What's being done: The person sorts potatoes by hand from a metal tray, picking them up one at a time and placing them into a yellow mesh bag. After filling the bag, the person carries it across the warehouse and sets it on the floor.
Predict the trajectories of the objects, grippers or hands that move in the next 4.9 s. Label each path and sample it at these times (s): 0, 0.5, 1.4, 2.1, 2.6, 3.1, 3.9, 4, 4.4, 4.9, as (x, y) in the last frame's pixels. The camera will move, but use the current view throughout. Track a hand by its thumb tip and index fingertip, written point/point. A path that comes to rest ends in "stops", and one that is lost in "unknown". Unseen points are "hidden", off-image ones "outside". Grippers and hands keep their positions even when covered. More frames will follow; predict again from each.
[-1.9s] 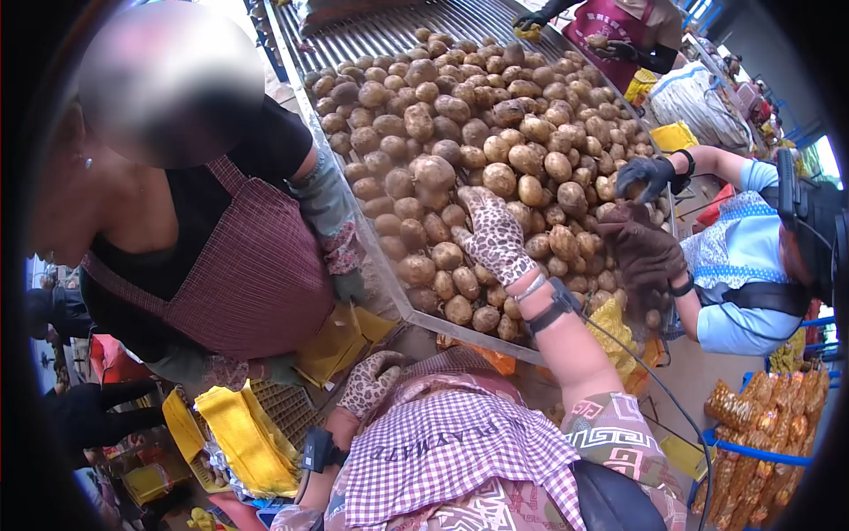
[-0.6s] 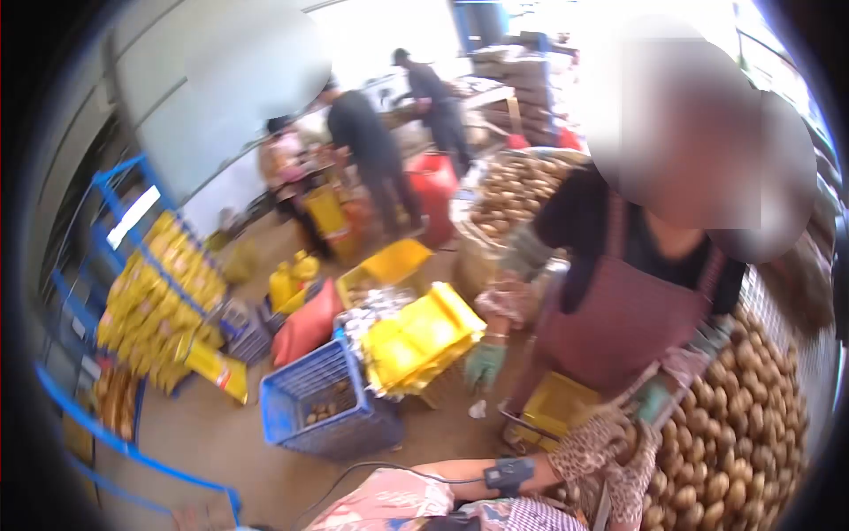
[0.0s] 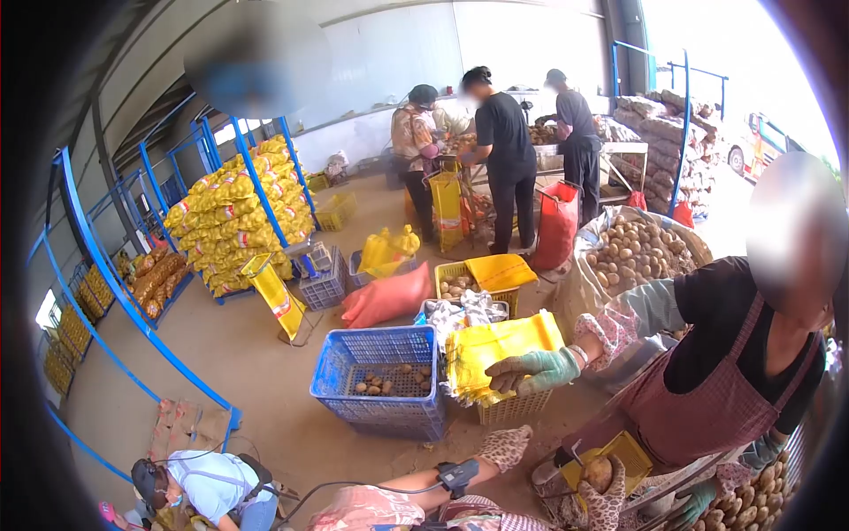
round brown potato: (598, 473) (560, 485) (548, 479) (580, 485) (618, 459) hidden hidden hidden hidden hidden
left hand: (529, 440)/(525, 437) (547, 484)/(552, 478) (544, 453)/(563, 472) (584, 460)/(592, 481) (635, 445)/(625, 449) (635, 458)/(626, 461) outside outside outside outside
right hand: (584, 483)/(607, 457) (543, 497)/(573, 468) (592, 506)/(621, 493) outside outside unknown

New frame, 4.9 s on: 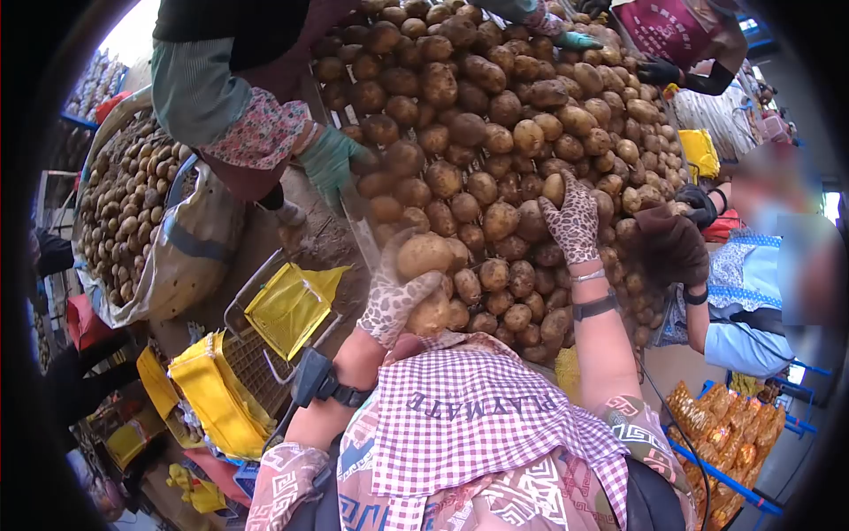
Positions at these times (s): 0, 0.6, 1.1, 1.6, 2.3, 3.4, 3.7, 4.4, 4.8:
yellow mesh wiping rag: (568, 372) (568, 372) (568, 372) (568, 372) (568, 372) (568, 372) (589, 361) (594, 329) (594, 285)
round tan potato: (427, 312) (386, 338) (296, 330) (289, 302) hidden hidden hidden hidden hidden
dirt-speckled tan potato: (424, 256) (378, 290) (272, 312) (278, 316) hidden hidden hidden hidden hidden
smooth golden potato: (556, 190) (448, 263) (322, 338) (329, 332) hidden hidden hidden hidden hidden
large round potato: hidden hidden hidden hidden (563, 259) (516, 242) (533, 260) (547, 306) (555, 341)
left hand: (439, 274)/(419, 231) (356, 286)/(407, 276) (265, 310)/(282, 308) (271, 309)/(278, 296) (270, 305)/(281, 294) (525, 267)/(499, 212) (543, 290)/(522, 226) (542, 286)/(542, 266) (560, 381)/(562, 297)
right hand: (544, 198)/(565, 174) (476, 245)/(436, 240) (314, 340)/(306, 312) (318, 328)/(319, 311) (557, 258)/(573, 236) (550, 272)/(560, 235) (577, 352)/(611, 330) (560, 287)/(587, 262) (602, 246)/(612, 235)

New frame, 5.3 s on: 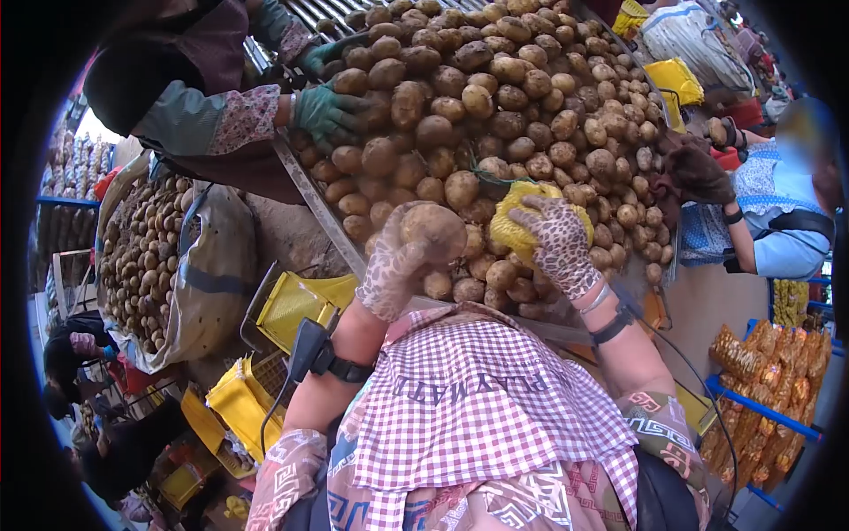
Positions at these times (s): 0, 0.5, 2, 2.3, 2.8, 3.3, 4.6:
yellow mesh wiping rag: (524, 219) (536, 214) (608, 277) (608, 277) (608, 277) (597, 292) (557, 239)
large round potato: (432, 232) (393, 226) hidden hidden hidden hidden hidden
large blemished potato: hidden hidden hidden (501, 199) (508, 197) (499, 243) (460, 287)
left hand: (426, 234)/(427, 203) (379, 226)/(379, 192) (301, 286)/(320, 270) (389, 256)/(419, 245) (418, 227)/(445, 225) (478, 217)/(504, 219) (445, 319)/(460, 234)
right hand: (526, 235)/(510, 205) (538, 244)/(520, 226) (507, 212)/(491, 177) (503, 225)/(500, 178) (500, 217)/(520, 175) (595, 296)/(624, 282) (570, 225)/(583, 209)

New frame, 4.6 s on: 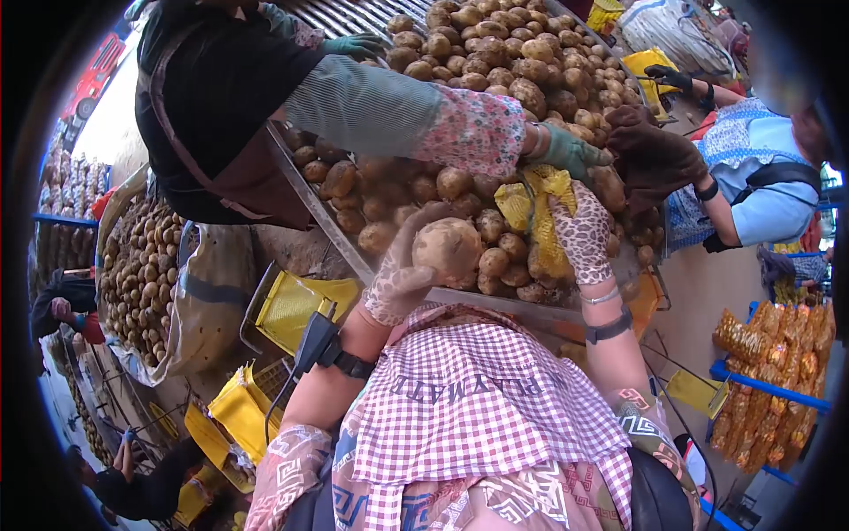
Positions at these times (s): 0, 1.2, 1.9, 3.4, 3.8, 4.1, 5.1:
yellow mesh wiping rag: (541, 212) (581, 254) (575, 262) (575, 262) (575, 262) (575, 262) (586, 267)
large blemished potato: (447, 250) (390, 232) (318, 307) hidden hidden hidden hidden
oval tan potato: hidden hidden hidden hidden (537, 148) (468, 124) (470, 194)
left hand: (432, 274)/(445, 206) (358, 245)/(396, 199) (283, 323)/(308, 276) (159, 331)/(156, 313) (380, 292)/(398, 274) (472, 261)/(481, 243) (441, 180)/(474, 184)
right hand: (552, 196)/(564, 181) (578, 212)/(596, 179) (318, 282)/(315, 271) (408, 269)/(410, 250) (534, 156)/(541, 133) (474, 141)/(468, 106) (575, 277)/(606, 241)

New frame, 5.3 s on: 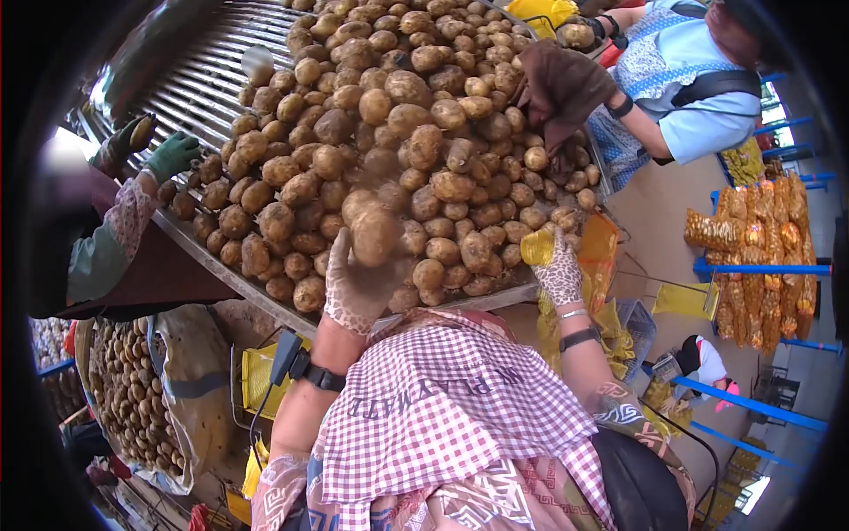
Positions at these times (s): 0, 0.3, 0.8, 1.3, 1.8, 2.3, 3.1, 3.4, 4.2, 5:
yellow mesh wiping rag: (541, 252) (570, 239) (441, 200) (419, 200) (369, 245) (358, 262) (489, 215) (546, 233) (558, 227) (439, 199)
oval tan potato: (375, 236) (387, 237) (357, 258) (363, 263) hidden hidden (317, 306) (262, 358) hidden hidden
left hand: (340, 231)/(380, 219) (357, 229)/(387, 224) (323, 243)/(370, 229) (325, 251)/(366, 234) (305, 254)/(337, 234) (335, 278)/(355, 254) (288, 298)/(314, 277) (239, 360)/(254, 334) (287, 375)/(287, 374) (232, 227)/(271, 201)
right hand: (537, 269)/(555, 233) (568, 211)/(571, 181) (444, 181)/(430, 169) (409, 186)/(397, 178) (351, 265)/(345, 220) (352, 237)/(348, 214) (497, 238)/(506, 206) (553, 251)/(558, 242) (567, 263)/(574, 256) (429, 184)/(428, 140)

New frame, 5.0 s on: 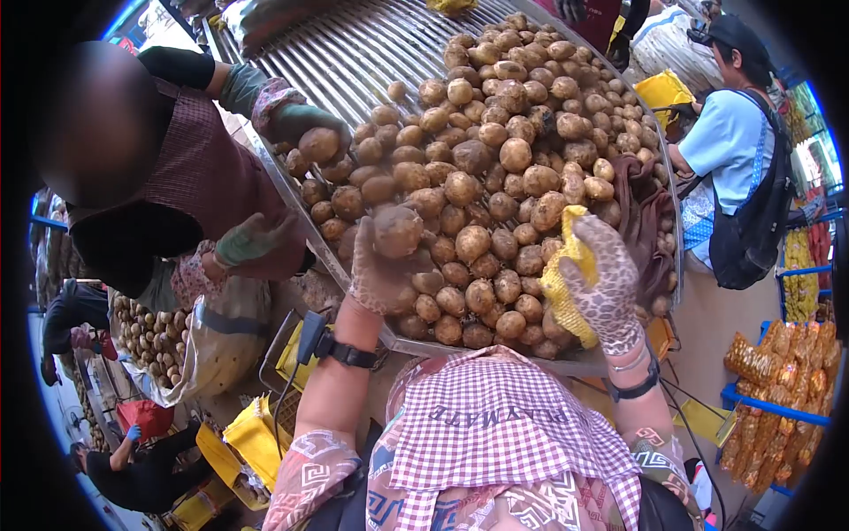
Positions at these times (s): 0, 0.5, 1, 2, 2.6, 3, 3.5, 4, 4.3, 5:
yellow mesh wiping rag: (570, 279) (531, 293) (544, 300) (522, 302) (414, 314) (410, 312) (487, 258) (580, 279) (526, 252) (568, 260)
round muddy potato: (397, 231) (417, 267) (449, 309) (431, 318) (422, 309) (416, 303) (408, 295) (401, 298) (396, 299) (312, 377)
oval golden potato: hidden (473, 231) (465, 267) (419, 279) hidden hidden hidden hidden (418, 264) (300, 355)
left hand: (368, 218)/(410, 209) (387, 249)/(416, 234) (426, 263)/(457, 252) (400, 296)/(407, 281) (404, 328)/(414, 302) (409, 316)/(415, 286) (392, 266)/(404, 246) (414, 249)/(408, 215) (417, 276)/(417, 245) (291, 358)/(306, 352)
right hand: (564, 261)/(578, 225) (480, 235)/(469, 214) (466, 262)/(456, 229) (540, 285)/(557, 252) (424, 321)/(426, 288) (432, 308)/(423, 287) (514, 264)/(515, 236) (601, 283)/(611, 265) (540, 255)/(554, 234) (583, 260)/(592, 245)

